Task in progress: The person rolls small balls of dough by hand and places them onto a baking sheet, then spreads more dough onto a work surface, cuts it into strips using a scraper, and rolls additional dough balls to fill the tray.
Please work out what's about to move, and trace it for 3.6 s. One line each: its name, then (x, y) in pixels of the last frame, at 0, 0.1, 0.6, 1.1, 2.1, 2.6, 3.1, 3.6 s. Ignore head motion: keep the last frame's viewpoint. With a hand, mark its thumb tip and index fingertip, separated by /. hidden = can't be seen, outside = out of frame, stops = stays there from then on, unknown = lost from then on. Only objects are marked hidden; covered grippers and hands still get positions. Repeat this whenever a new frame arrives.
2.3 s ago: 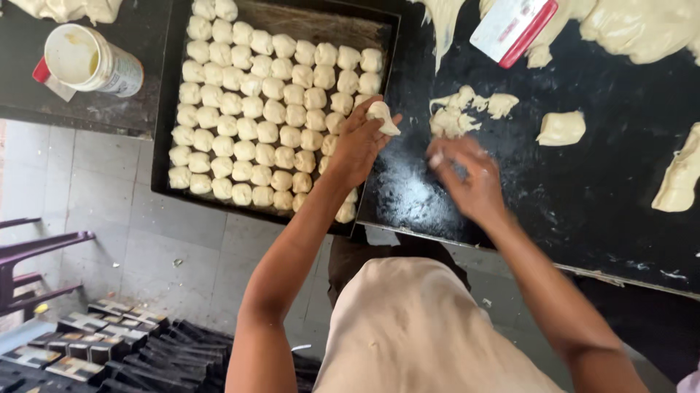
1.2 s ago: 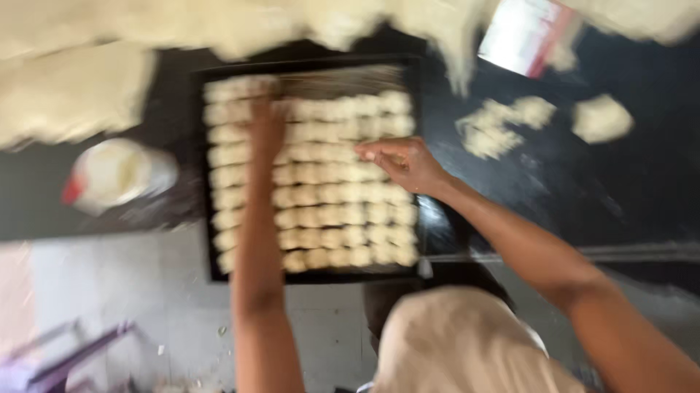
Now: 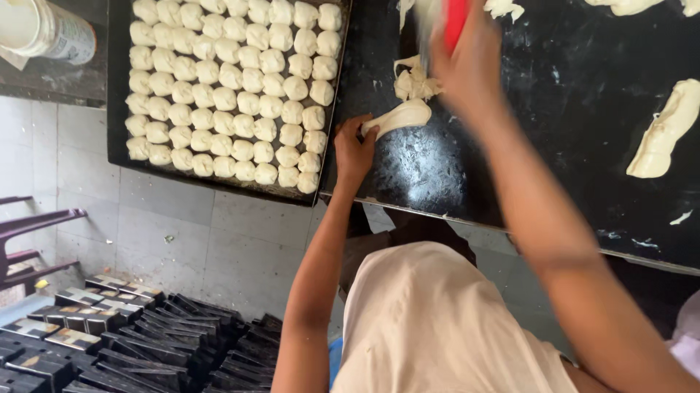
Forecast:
red-handled metal dough scraper: (443, 22) (398, 88) (414, 2) stops
small lump of dough: (398, 117) (379, 122) (310, 79) (190, 41) outside outside stops
small dough ball: hidden hidden hidden hidden (381, 96) (307, 58) (270, 59) (257, 80)
left hand: (377, 128)/(370, 116) (376, 126)/(370, 117) (315, 83)/(315, 56) (197, 54)/(199, 23) outside (298, 56)/(310, 37) (269, 76)/(249, 54) (262, 89)/(262, 65)
right hand: (453, 30)/outside (399, 100)/(413, 79) (330, 128)/(319, 86) (229, 89)/(207, 75) (333, 62)/(337, 57) (308, 96)/(290, 59) (278, 78)/(265, 64) (228, 71)/(225, 44)

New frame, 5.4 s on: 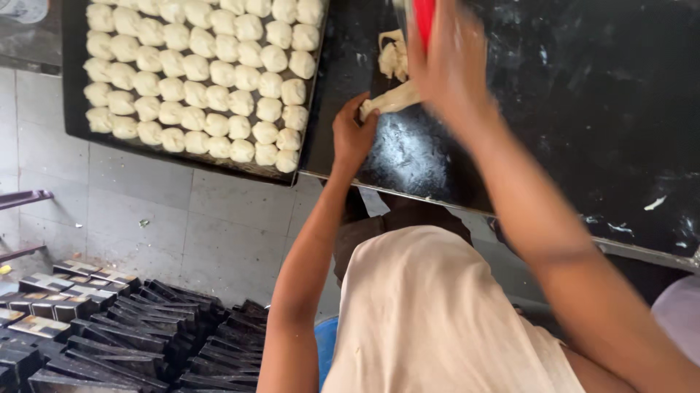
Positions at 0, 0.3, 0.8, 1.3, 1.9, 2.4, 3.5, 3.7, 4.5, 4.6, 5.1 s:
red-handled metal dough scraper: hidden (442, 57) outside outside stops
long strip of dough: (396, 98) (414, 80) (406, 56) stops
small dough ball: hidden (378, 97) (322, 62) (241, 29) outside (264, 18) hidden hidden outside stops
small dough ball: hidden hidden (361, 78) hidden hidden hidden hidden (313, 49) (242, 13) (264, 20) (266, 16)
left hand: (377, 112)/(369, 94) (377, 113)/(370, 90) (320, 82)/(309, 47) (238, 45)/outside (251, 17)/outside (243, 27)/outside outside (272, 31)/outside (287, 39)/(280, 24) (287, 33)/(280, 11) (291, 49)/(297, 12)

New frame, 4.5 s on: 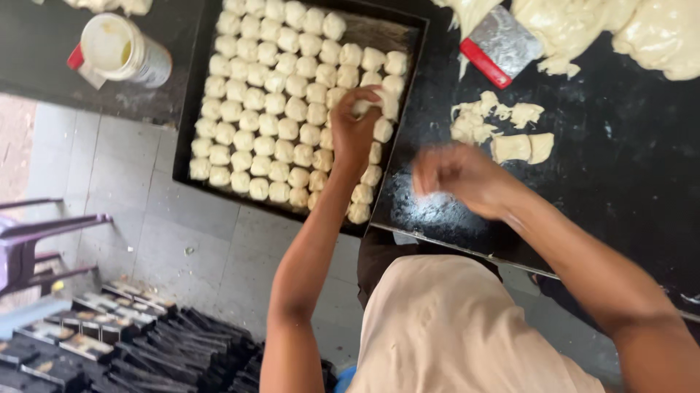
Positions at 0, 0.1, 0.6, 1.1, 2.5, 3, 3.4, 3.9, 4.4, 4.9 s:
small dough ball: (374, 100) (389, 105) (419, 119) (350, 31) (380, 38) stops
small dough ball: (511, 148) (511, 148) (511, 148) (511, 148) (416, 139) (462, 140) (434, 130) (399, 26) (477, 49) (477, 49)
small piece of dough: (540, 147) (540, 147) (540, 147) (540, 147) (540, 147) (540, 147) (540, 147) (540, 147) (550, 136) (528, 160)
left hand: (395, 117)/(391, 104) (395, 111)/(390, 92) (409, 132)/(415, 99) (312, 64)/(288, 17) (415, 140)/(416, 127) (431, 141)/(431, 123) (407, 153)/(421, 115) (390, 50)/(369, 6) (493, 159)/(512, 120) (480, 171)/(478, 154)
right hand: (423, 177)/(422, 163) (447, 185)/(444, 164) (424, 138)/(418, 114) (354, 62)/(349, 31) (445, 190)/(443, 179) (448, 168)/(445, 157) (425, 132)/(414, 85) (416, 56)/(409, 33) (547, 134)/(547, 116) (496, 146)/(502, 138)

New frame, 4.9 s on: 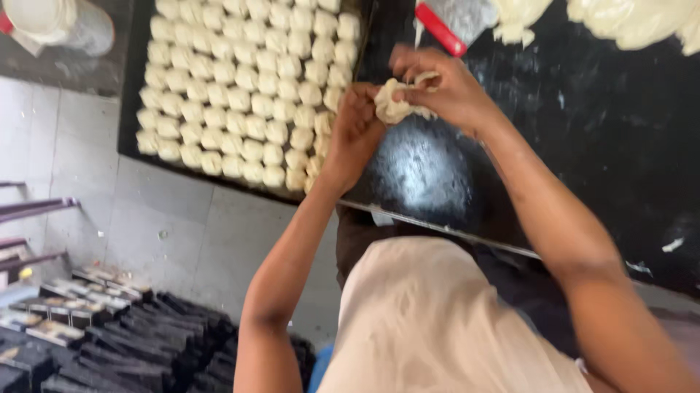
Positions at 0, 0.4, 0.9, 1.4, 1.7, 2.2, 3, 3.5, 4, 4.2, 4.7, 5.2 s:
small piece of dough: (396, 100) (354, 97) (364, 67) (397, 104) (319, 90) hidden hidden hidden hidden hidden hidden hidden
left hand: (386, 126)/(381, 108) (357, 108)/(376, 88) (372, 73)/(369, 61) (374, 100)/(377, 79) (331, 115)/(337, 81) (126, 115)/(102, 96) (133, 118)/(118, 99) (161, 104)/(149, 72) (116, 89)/(106, 57) (108, 84)/(109, 54) (149, 91)/(131, 62) (155, 81)/(135, 52)
right hand: (405, 101)/(412, 92) (376, 120)/(363, 104) (412, 153)/(416, 143) (402, 132)/(393, 125) (350, 95)/(338, 59) outside outside (185, 38)/(190, 24) (172, 8)/outside (157, 99)/(160, 59) (293, 67)/(310, 25) outside

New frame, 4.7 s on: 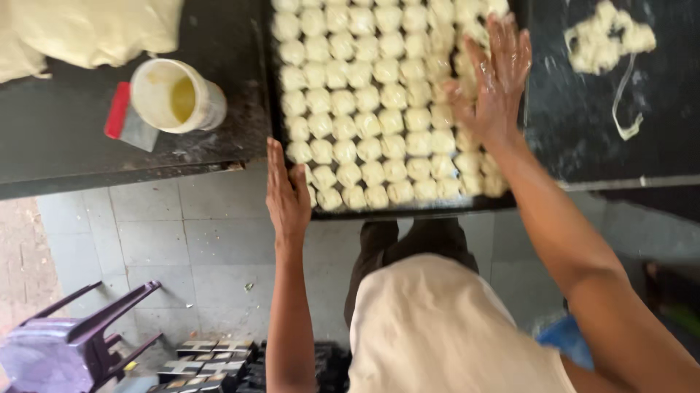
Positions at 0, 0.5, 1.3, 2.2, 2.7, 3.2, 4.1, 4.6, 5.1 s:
black baking tray of dough balls: (394, 98) (394, 98) (394, 98) (438, 92) (341, 234) outside outside hidden hidden
stringy dough scrap: (626, 109) (626, 109) (626, 109) (626, 109) (626, 109) (626, 109) (626, 109) (626, 109) (566, 196)
left hand: (301, 163)/(276, 140) (301, 151)/(276, 128) (300, 155)/(284, 132) (357, 166)/(342, 157) outside outside outside outside outside
right hand: (440, 85)/(460, 34) (168, 91)/(174, 69) (319, 66)/(313, 27) (540, 98)/(544, 105) (437, 154)/(440, 152) (183, 389)/(184, 377) outside unknown

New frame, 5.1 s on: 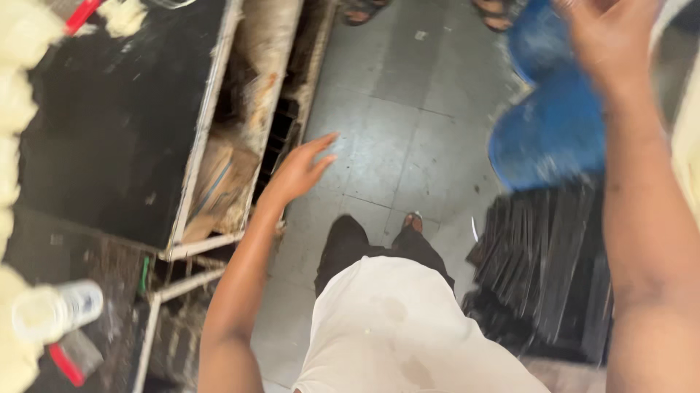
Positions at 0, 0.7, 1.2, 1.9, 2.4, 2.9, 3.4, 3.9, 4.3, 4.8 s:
empty black baking tray: hidden hidden hidden hidden outside outside outside outside (105, 121) (91, 187)
left hand: (336, 158)/(336, 132) (179, 91)/(171, 79) (140, 52)/(129, 47) (177, 62)/(156, 61) outside outside outside (193, 63)/(202, 68) (135, 221)/(154, 221) (94, 312)/(49, 345)
right hand: (554, 3)/outside (165, 10)/outside outside outside outside outside outside (335, 14)/(340, 13) (201, 97)/(209, 97) (61, 250)/(59, 247)

